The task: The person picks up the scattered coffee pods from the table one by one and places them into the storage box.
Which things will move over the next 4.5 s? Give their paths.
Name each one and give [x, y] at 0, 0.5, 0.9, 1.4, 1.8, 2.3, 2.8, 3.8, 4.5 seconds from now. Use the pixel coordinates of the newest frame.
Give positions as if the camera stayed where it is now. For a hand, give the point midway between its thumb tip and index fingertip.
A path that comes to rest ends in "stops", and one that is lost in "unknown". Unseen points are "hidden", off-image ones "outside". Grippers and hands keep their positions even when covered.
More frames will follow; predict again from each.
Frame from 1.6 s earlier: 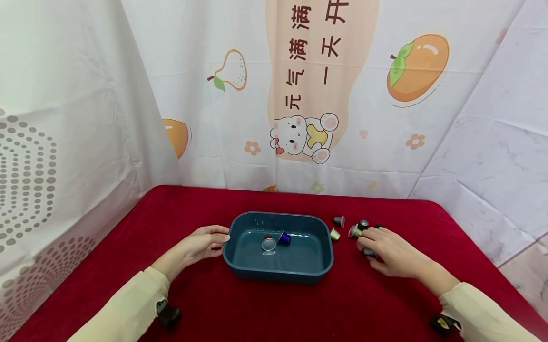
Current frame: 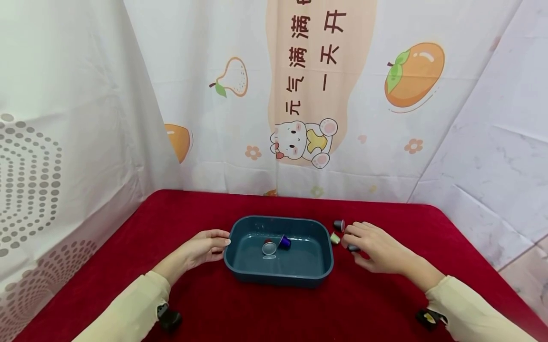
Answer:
gray coffee pod: [353, 248] [349, 244] [346, 241] [338, 239] [327, 238] [317, 238] [309, 234] [299, 233] [278, 241]
right hand: [349, 256] [344, 252] [341, 251] [333, 248] [321, 247] [311, 248] [304, 244] [297, 242] [274, 250]

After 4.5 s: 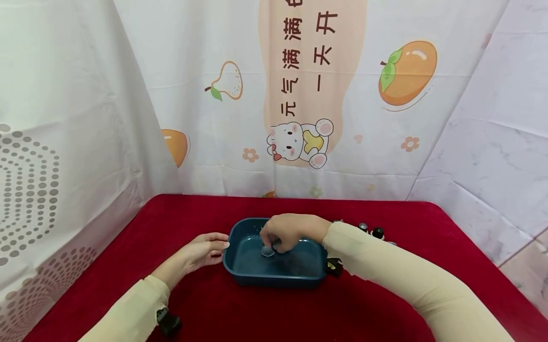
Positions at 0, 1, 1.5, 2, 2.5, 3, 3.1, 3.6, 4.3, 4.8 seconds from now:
gray coffee pod: [276, 242] [261, 259] stops
right hand: [272, 251] [257, 267] [259, 268] [259, 268] [262, 262] [266, 259] [268, 259] [284, 259] [304, 258] [319, 256]

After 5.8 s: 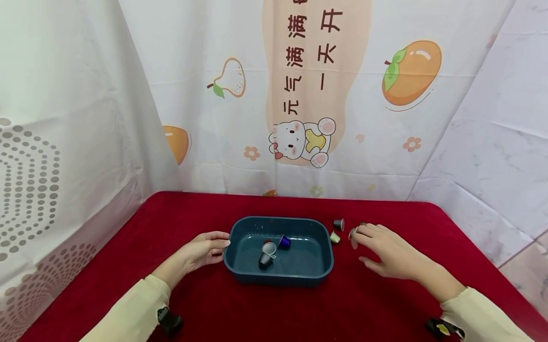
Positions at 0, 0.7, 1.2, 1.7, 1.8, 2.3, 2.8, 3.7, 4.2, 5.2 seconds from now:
dark silver coffee pod: [405, 263] [405, 263] [405, 263] [405, 263] [404, 261] [403, 263] [399, 262] [380, 256] [373, 252] [357, 240]
right hand: [356, 258] [379, 261] [392, 266] [398, 266] [399, 266] [398, 270] [394, 269] [377, 261] [366, 256] [351, 248]

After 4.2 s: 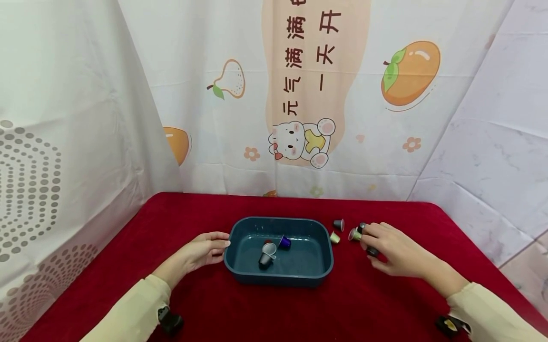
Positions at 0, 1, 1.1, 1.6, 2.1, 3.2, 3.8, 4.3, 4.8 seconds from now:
dark silver coffee pod: [372, 251] [356, 239] [353, 238] [340, 234] [327, 233] [301, 231] [285, 230] [273, 229] [267, 230]
right hand: [366, 255] [351, 248] [348, 247] [333, 242] [320, 243] [294, 239] [277, 239] [267, 236] [261, 237]

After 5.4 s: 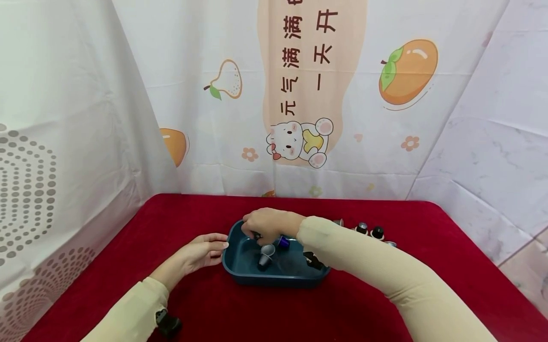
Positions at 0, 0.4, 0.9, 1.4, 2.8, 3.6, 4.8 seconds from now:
dark silver coffee pod: [257, 235] [256, 243] [259, 246] stops
right hand: [253, 243] [252, 252] [255, 249] [266, 245] [320, 248] [361, 255] [382, 253]

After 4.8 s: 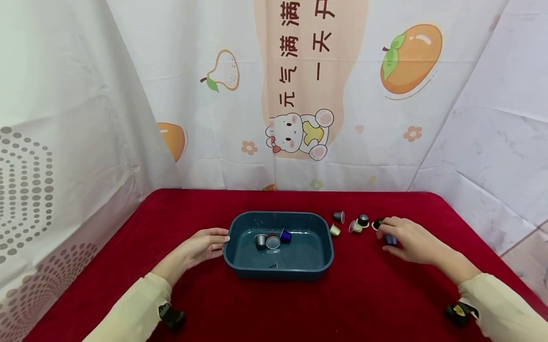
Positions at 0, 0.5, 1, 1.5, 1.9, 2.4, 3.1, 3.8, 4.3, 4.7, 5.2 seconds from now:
light blue coffee pod: [390, 239] [391, 239] [392, 239] [390, 239] [385, 239] [377, 244] [369, 245] [362, 246] [356, 242] [353, 240] [343, 236]
right hand: [383, 246] [387, 246] [388, 247] [386, 246] [380, 244] [373, 249] [365, 253] [357, 254] [352, 250] [347, 247] [337, 245]

